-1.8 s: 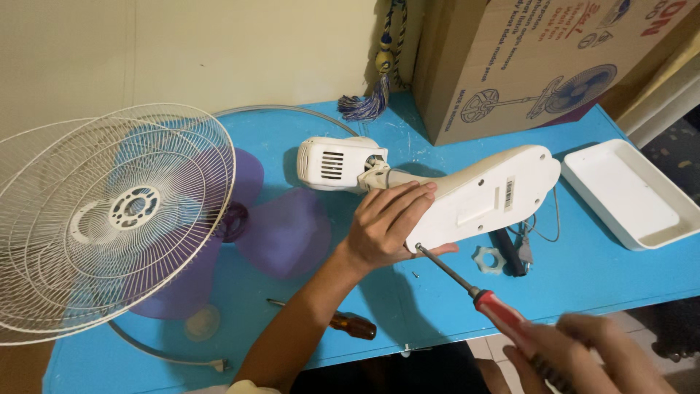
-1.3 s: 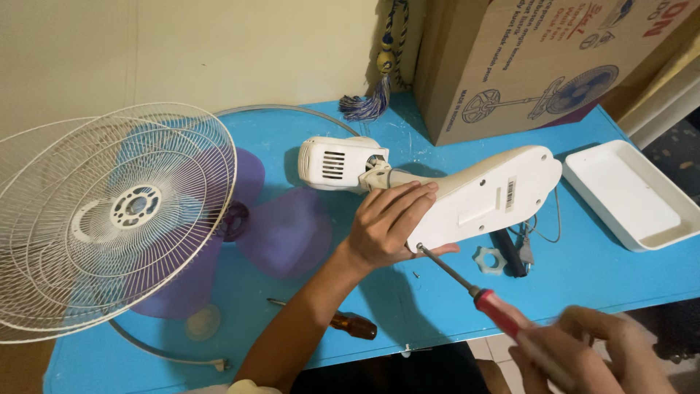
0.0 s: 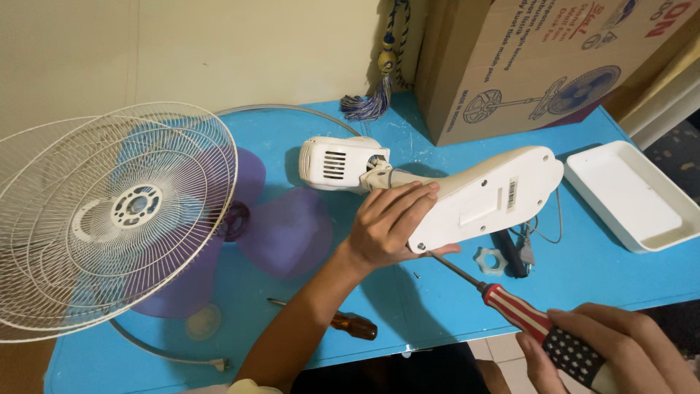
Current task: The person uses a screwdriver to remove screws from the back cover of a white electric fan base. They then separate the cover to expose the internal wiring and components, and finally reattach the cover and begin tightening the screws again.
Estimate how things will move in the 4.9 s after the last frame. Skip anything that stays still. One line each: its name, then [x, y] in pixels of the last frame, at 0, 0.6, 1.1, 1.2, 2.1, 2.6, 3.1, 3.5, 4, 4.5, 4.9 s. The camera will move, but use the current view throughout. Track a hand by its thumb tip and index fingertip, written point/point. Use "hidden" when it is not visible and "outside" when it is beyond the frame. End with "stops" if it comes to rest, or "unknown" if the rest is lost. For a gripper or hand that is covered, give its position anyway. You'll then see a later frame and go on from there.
American flag screwdriver: [523, 316] [521, 322] [516, 324] [519, 326] [492, 302] [450, 284] [457, 289] [448, 303] [445, 292] [468, 287] [613, 304]
small metal screw: [421, 246] [421, 246] [421, 246] [421, 246] [421, 246] [422, 245] [427, 249] [430, 258] [432, 267] [434, 274] hidden
left hand: [458, 248]/[433, 195] [460, 247]/[434, 193] [456, 246]/[431, 195] [456, 245]/[431, 195] [457, 242]/[431, 192] [445, 229]/[430, 191] [451, 237]/[430, 192] [455, 244]/[432, 192] [455, 243]/[436, 186] [451, 242]/[455, 190] [447, 239]/[460, 192]
right hand: [525, 340]/[566, 315] [528, 345]/[569, 322] [519, 338]/[561, 323] [521, 340]/[564, 326] [463, 291]/[476, 273] [421, 255]/[432, 245] [429, 261]/[441, 255] [432, 298]/[433, 287] [434, 295]/[429, 277] [454, 296]/[459, 276] [614, 327]/[683, 344]

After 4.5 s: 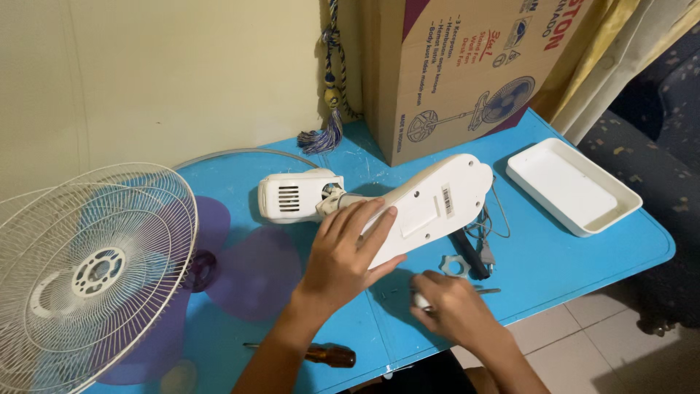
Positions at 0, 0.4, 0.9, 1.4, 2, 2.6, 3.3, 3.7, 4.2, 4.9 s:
white fan base with motor: [398, 211] [397, 214] [398, 213] [399, 213] [397, 215] [397, 220] [393, 227] [397, 228] [402, 232] [389, 234]
American flag screwdriver: [429, 299] [543, 295] [496, 255] [491, 249] [494, 250] [489, 262] [466, 273] [468, 285] [476, 298] [455, 295]
left hand: [400, 259]/[390, 212] [396, 257]/[396, 213] [396, 256]/[401, 215] [399, 258]/[403, 217] [397, 263]/[402, 217] [395, 268]/[405, 214] [387, 271]/[400, 216] [390, 269]/[403, 220] [395, 276]/[408, 228] [386, 271]/[394, 231]
right hand: [418, 310]/[418, 290] [546, 315]/[601, 321] [517, 277]/[567, 281] [510, 267]/[560, 271] [504, 251]/[551, 260] [504, 274]/[514, 267] [468, 291]/[478, 271] [465, 298]/[471, 278] [477, 307]/[474, 284] [458, 317]/[457, 280]

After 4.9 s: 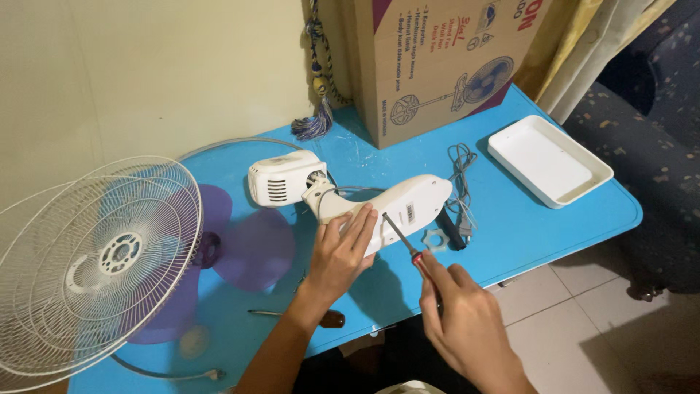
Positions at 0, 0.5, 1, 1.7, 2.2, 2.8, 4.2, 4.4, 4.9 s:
white fan base with motor: [370, 214] [359, 210] [353, 207] [347, 204] [344, 201] [344, 202] [340, 204] stops
American flag screwdriver: [423, 266] [419, 267] [404, 264] [406, 256] [402, 256] [401, 258] stops
left hand: [369, 248]/[373, 212] [361, 249]/[361, 211] [353, 243]/[358, 210] [349, 239]/[352, 209] [349, 239]/[348, 206] [348, 239]/[348, 208] [346, 234]/[348, 212] stops
right hand: [425, 285]/[425, 253] [420, 276]/[417, 255] [404, 274]/[404, 253] [403, 260]/[405, 242] [401, 261]/[408, 244] [411, 258]/[409, 253] [396, 259]/[402, 249] [395, 260]/[399, 247] [390, 263]/[397, 245]

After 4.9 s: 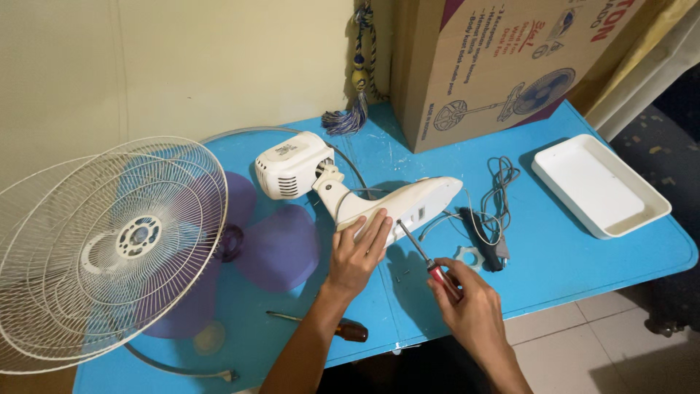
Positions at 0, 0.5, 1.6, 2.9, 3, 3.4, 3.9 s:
American flag screwdriver: [441, 278] [440, 278] [433, 255] stops
right hand: [433, 278]/[441, 259] [432, 278]/[437, 259] [410, 232]/[412, 234] [406, 232]/[412, 231] [408, 230]/[411, 231] [405, 235]/[411, 235] [406, 235]/[409, 235]

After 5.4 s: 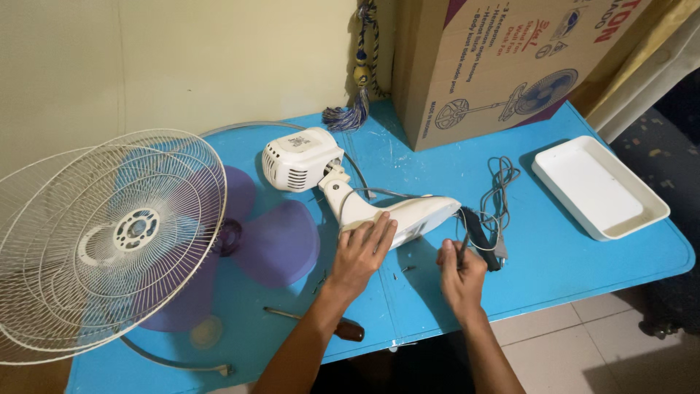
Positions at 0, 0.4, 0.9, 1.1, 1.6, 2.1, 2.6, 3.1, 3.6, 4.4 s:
white fan base with motor: [377, 213] [377, 215] [375, 218] [376, 217] [367, 224] [355, 221] [350, 222] stops
American flag screwdriver: [459, 263] [462, 263] [453, 265] [452, 265] [462, 263] [449, 270] [447, 283] [449, 287] [441, 267] [451, 282]
brown-handled screwdriver: [347, 328] [347, 328] [347, 328] [351, 319] [340, 292] [342, 284] stops
left hand: [377, 243]/[392, 223] [373, 244]/[392, 219] [379, 248]/[397, 215] [393, 254]/[401, 208] [429, 218]/[418, 185] [416, 225]/[410, 191] [408, 231]/[404, 197] [408, 231]/[408, 199] stops
right hand: [446, 242]/[440, 259] [454, 246]/[446, 255] [452, 253]/[458, 236] [450, 252]/[457, 234] [452, 256]/[453, 235] [445, 265]/[441, 239] [444, 268]/[431, 245] [440, 266]/[431, 242] [432, 276]/[437, 243] [446, 282]/[447, 261]

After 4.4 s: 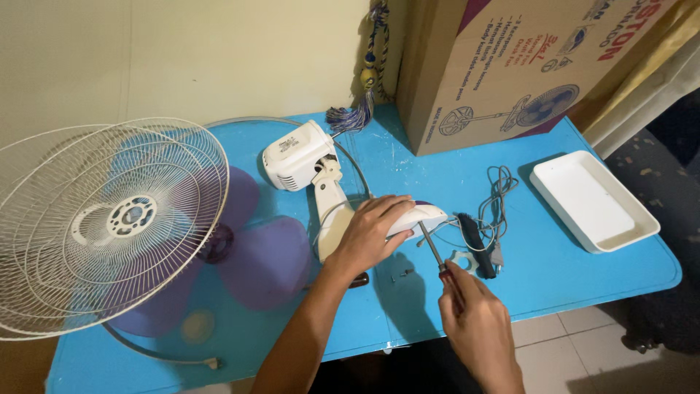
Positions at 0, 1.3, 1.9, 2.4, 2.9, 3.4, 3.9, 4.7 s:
left hand: [410, 234]/[412, 203] [406, 234]/[401, 214] [432, 243]/[431, 246] [427, 242]/[434, 240] [428, 242]/[431, 241] [430, 243]/[435, 236] [427, 242]/[432, 233] [424, 242]/[431, 232]
right hand: [446, 285]/[448, 264] [438, 289]/[447, 265] [436, 291]/[446, 263] [446, 292]/[445, 266] [440, 295]/[451, 264] [438, 297]/[448, 271] [450, 293]/[436, 281] [449, 297]/[433, 285]

